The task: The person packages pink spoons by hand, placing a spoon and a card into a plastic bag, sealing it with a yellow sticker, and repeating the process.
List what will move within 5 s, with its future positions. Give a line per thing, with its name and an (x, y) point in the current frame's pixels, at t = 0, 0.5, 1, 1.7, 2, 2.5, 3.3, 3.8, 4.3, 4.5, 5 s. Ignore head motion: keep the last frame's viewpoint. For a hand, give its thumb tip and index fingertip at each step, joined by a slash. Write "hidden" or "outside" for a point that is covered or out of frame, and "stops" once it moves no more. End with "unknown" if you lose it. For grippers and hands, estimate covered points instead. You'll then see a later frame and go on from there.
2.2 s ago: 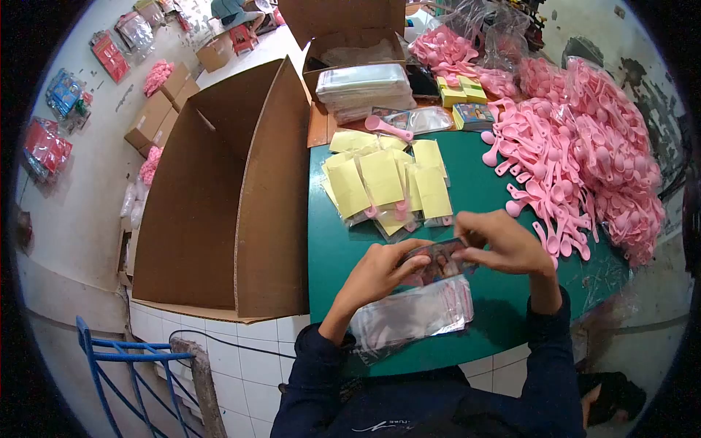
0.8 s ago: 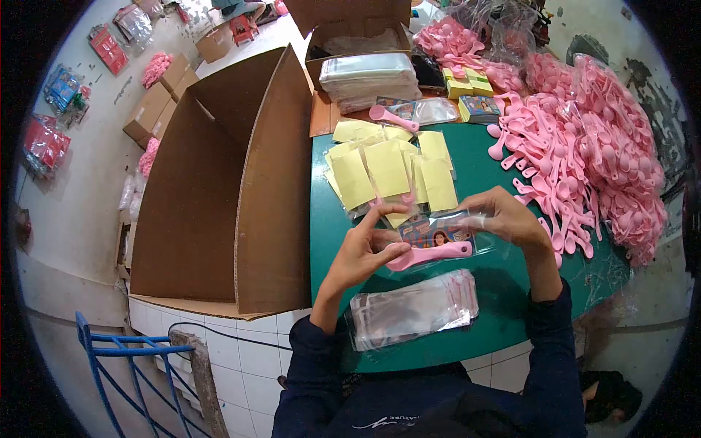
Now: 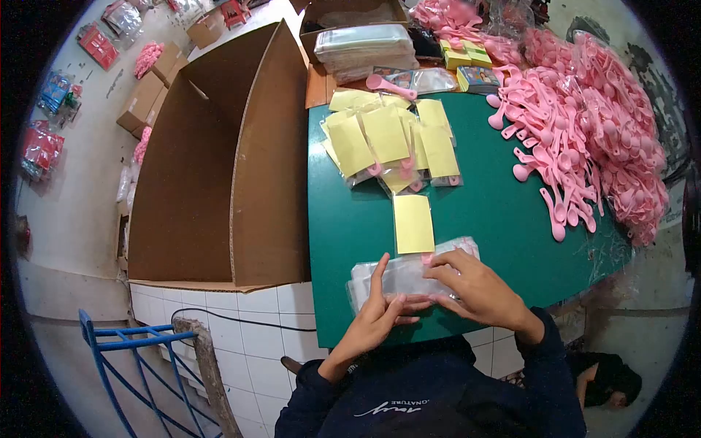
clear plastic bag: (413, 241) (413, 246) (412, 250) (423, 263) (418, 261) (415, 260) (375, 160) stops
picture card with yellow back: (413, 223) (412, 231) (412, 238) (422, 256) (416, 252) (413, 251) (374, 154) stops
pink plastic spoon: (426, 258) (428, 265) (429, 270) (444, 284) (439, 282) (437, 281) hidden hidden hidden hidden hidden
pink plastic spoon: (531, 168) (531, 168) (531, 168) (531, 168) (531, 168) (531, 168) (533, 180) (471, 217) (458, 231) (457, 231) (449, 223)
clear plastic bag: hidden hidden hidden hidden hidden hidden (419, 272) (411, 257) (406, 281) (407, 271) (414, 269)
left hand: (400, 292)/(385, 258) (401, 287)/(390, 252) (407, 292)/(424, 277) (414, 305)/(410, 296) (410, 296)/(405, 292) (409, 291)/(402, 271) (428, 255)/(417, 246) (428, 242)/(419, 223) (432, 254)/(433, 228) (429, 253)/(432, 227) (421, 238)/(429, 238)
right hand: (437, 300)/(429, 277) (414, 311)/(418, 297) (572, 198)/(577, 187) (449, 294)/(454, 282) (446, 277)/(451, 276) (442, 275)/(439, 256) (536, 183)/(534, 172) (482, 230)/(481, 215) (470, 239)/(466, 222) (469, 237)/(464, 223) (469, 199)/(468, 182)

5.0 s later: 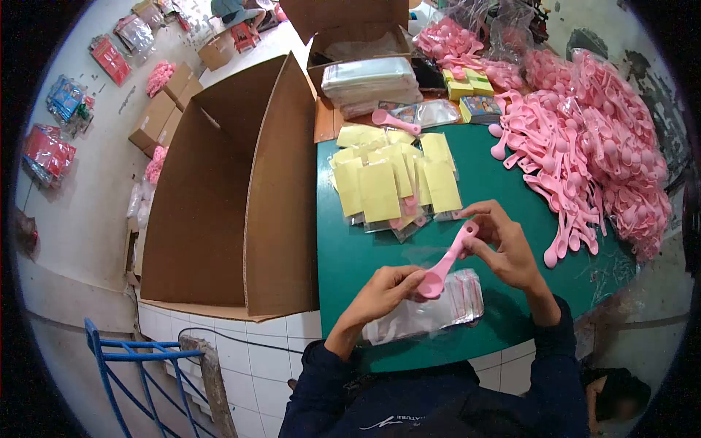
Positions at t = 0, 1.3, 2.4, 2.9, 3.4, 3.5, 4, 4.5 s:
pink plastic spoon: (448, 260) (406, 259) (434, 298) (430, 318) (423, 309) stops
clear plastic bag: (416, 301) (408, 258) (436, 290) (437, 303) (409, 294) stops
picture card with yellow back: (480, 104) (483, 107) (444, 280) (431, 299) (404, 282) stops
left hand: (423, 273)/(431, 272) (398, 246)/(423, 247) (445, 284)/(432, 226) (400, 319)/(394, 265) (403, 335)/(389, 301) (401, 340)/(389, 305) (402, 333)/(394, 296) (403, 330)/(421, 326)
right hand: (467, 238)/(466, 220) (501, 104)/(508, 97) (454, 290)/(456, 278) (459, 299)/(466, 297) (430, 347)/(426, 328) (424, 353)/(424, 337) (422, 367)/(421, 354) (527, 267)/(533, 237)

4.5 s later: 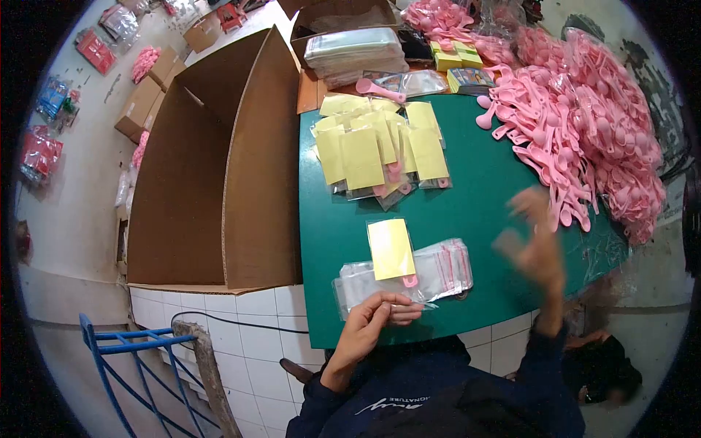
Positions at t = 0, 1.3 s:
pink plastic spoon: (410, 280) (419, 297)
left hand: (389, 302)/(408, 297) (388, 297)/(383, 288)
right hand: (517, 238)/(524, 207) (420, 283)/(422, 274)

